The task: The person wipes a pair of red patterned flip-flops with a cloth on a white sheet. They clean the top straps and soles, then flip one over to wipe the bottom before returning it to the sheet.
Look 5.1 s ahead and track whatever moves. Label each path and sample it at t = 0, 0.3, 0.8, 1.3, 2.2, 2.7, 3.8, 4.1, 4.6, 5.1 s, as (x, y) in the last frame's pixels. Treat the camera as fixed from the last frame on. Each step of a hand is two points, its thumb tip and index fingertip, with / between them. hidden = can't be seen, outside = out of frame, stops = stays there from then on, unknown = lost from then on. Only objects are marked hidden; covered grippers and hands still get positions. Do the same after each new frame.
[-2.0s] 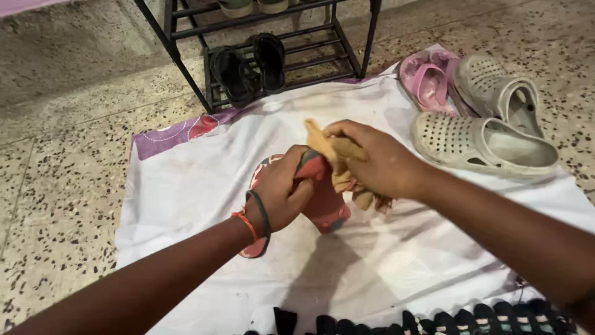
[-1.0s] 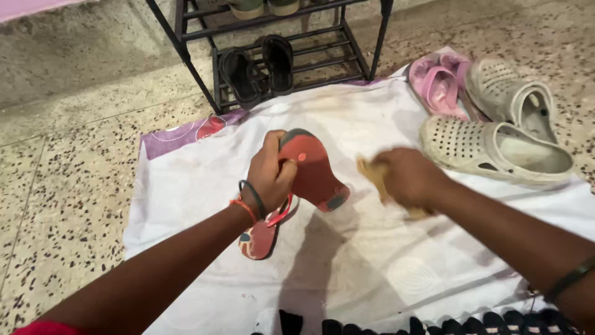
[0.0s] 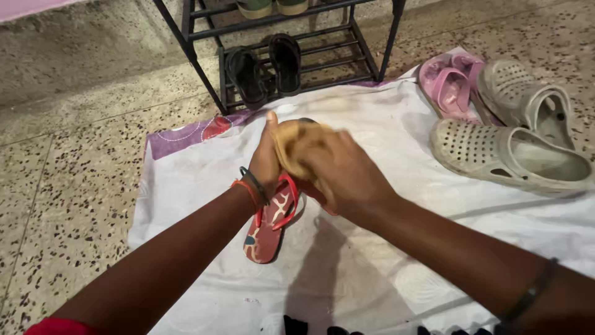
tan cleaning cloth: (299, 147) (351, 201) (359, 244) (358, 184) (331, 182) (368, 223) (380, 209) (376, 197) (371, 196) (367, 184)
red patterned flip-flop: (311, 184) (316, 166) (317, 169) (313, 160) (316, 162) (321, 164) (344, 163) (343, 156) (342, 195) (347, 194)
left hand: (268, 119)/(301, 123) (275, 114)/(309, 124) (277, 116)/(311, 128) (283, 117)/(307, 123) (280, 116)/(303, 122) (285, 117)/(305, 124) (326, 120)/(312, 127) (319, 125)/(313, 126) (323, 160)/(310, 148) (335, 203)/(338, 166)
right hand: (320, 179)/(303, 163) (368, 204)/(362, 203) (353, 228)/(343, 223) (329, 206)/(330, 203) (343, 182)/(334, 172) (382, 221)/(365, 218) (396, 219)/(379, 204) (396, 203)/(379, 194) (390, 201)/(376, 190) (385, 187)/(375, 179)

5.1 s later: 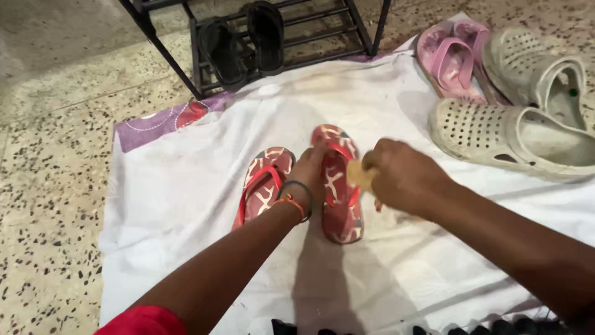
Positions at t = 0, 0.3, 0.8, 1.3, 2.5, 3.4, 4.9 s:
tan cleaning cloth: (361, 175) (360, 124) (333, 135) (357, 122) (349, 177) (360, 178) (327, 210)
red patterned flip-flop: (339, 184) (341, 179) (338, 174) (337, 172) (335, 159) (332, 171) (338, 169)
left hand: (327, 194)/(329, 153) (345, 185)/(321, 143) (358, 205)/(312, 150) (357, 204)/(340, 163) (318, 163)/(323, 136) (331, 146)/(327, 136) (324, 171)/(326, 134)
right hand: (381, 179)/(370, 169) (376, 135)/(366, 119) (347, 160)/(339, 137) (372, 135)/(362, 127) (330, 209)/(329, 191) (346, 211)/(330, 182) (350, 225)/(330, 213)

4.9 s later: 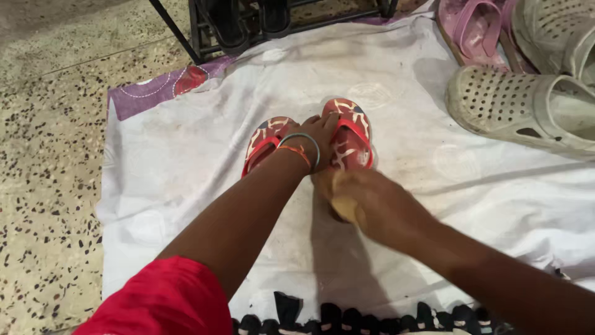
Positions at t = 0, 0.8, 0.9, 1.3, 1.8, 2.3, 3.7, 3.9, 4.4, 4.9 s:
tan cleaning cloth: (337, 195) (327, 219) (307, 212) (269, 185) (300, 167) (297, 178) (275, 195) (248, 235) (327, 149) (281, 131)
red patterned flip-flop: (267, 152) (255, 192) (253, 194) (242, 183) (238, 161) (241, 154) (242, 166) (243, 172) (239, 168) (234, 156)
left hand: (332, 153)/(335, 113) (271, 152)/(276, 144) (262, 159)/(269, 147) (256, 161)/(268, 147) (262, 158)/(275, 135) (258, 157)/(268, 131) (262, 169)/(266, 134) (252, 173)/(264, 139) (283, 180)/(255, 132) (301, 202)/(258, 144)
right hand: (361, 211)/(340, 199) (347, 213)/(318, 205) (330, 215)/(307, 207) (277, 202)/(273, 183) (266, 186)/(264, 161) (266, 202)/(264, 177) (277, 242)/(262, 225) (264, 241)/(251, 230) (330, 139)/(318, 119) (285, 164)/(283, 142)

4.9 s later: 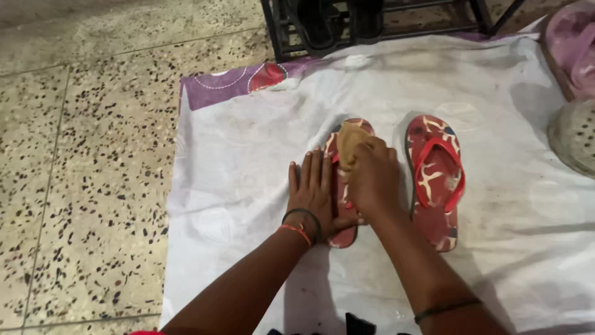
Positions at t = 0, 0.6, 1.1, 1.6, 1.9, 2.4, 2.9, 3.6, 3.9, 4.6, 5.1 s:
tan cleaning cloth: (351, 144) (364, 133) (337, 161) (331, 135) (383, 109) (361, 123) (358, 194) (374, 169) (361, 166) (364, 166) (350, 181)
red patterned flip-flop: (346, 183) (346, 185) (344, 181) (347, 189) (347, 179) (345, 181) (345, 180) (346, 171) stops
left hand: (364, 223)/(323, 155) (366, 222)/(310, 158) (361, 224)/(319, 163) (361, 228)/(336, 172) (362, 227)/(326, 165) (360, 223)/(317, 161) (356, 221)/(311, 162) (338, 213)/(319, 167) (342, 221)/(315, 170) (346, 222)/(314, 172) (329, 206)/(312, 163)
right hand: (350, 179)/(352, 156) (367, 161)/(370, 124) (342, 177)/(336, 151) (346, 151)/(331, 137) (392, 127)/(385, 114) (368, 143)/(368, 121) (351, 192)/(348, 178) (338, 185)/(341, 164) (337, 199)/(337, 174) (339, 189)/(334, 165) (332, 211)/(326, 184)

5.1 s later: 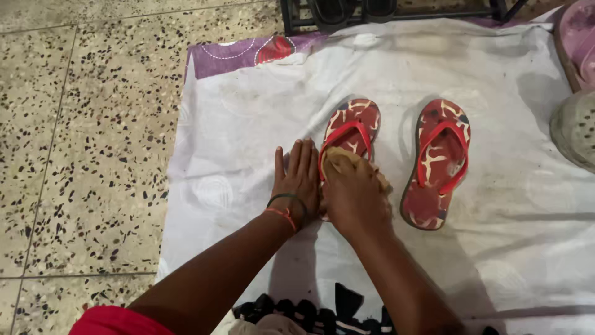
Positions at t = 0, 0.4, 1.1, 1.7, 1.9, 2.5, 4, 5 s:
tan cleaning cloth: (349, 163) (345, 162) (334, 202) (331, 200) (325, 205) (366, 160) (371, 173) (364, 181)
left hand: (326, 188)/(313, 145) (327, 221)/(312, 149) (315, 209)/(312, 146) (311, 218)/(317, 149) (299, 219)/(313, 156) (340, 221)/(318, 156) (334, 209)/(319, 152) (331, 207)/(318, 151)
right hand: (329, 191)/(325, 165) (330, 189)/(323, 166) (333, 232)/(316, 215) (332, 215)/(317, 201) (338, 227)/(321, 197) (367, 170)/(370, 157) (333, 184)/(338, 158) (332, 212)/(330, 172)

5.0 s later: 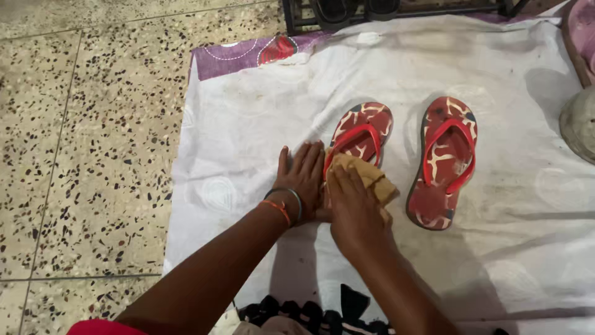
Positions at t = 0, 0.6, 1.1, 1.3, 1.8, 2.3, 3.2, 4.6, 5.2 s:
tan cleaning cloth: (367, 179) (353, 198) (388, 175) (402, 156) (362, 160) (336, 114) (381, 172) (394, 172) (379, 123)
red patterned flip-flop: (353, 154) (348, 156) (343, 167) (347, 168) (349, 162) (346, 174) (351, 156) (382, 128) (323, 133)
left hand: (334, 205)/(321, 149) (317, 215)/(317, 148) (326, 198)/(328, 139) (354, 197)/(331, 134) (358, 211)/(335, 140) (359, 205)/(344, 159) (359, 200)/(336, 151) (359, 159)/(354, 134) (299, 69)/(317, 66)
right hand: (335, 210)/(332, 169) (327, 224)/(324, 194) (388, 177)/(373, 153) (412, 153)/(397, 129) (354, 195)/(358, 167) (336, 125)/(330, 114) (391, 179)/(382, 166) (396, 126)/(407, 138) (369, 135)/(375, 109)

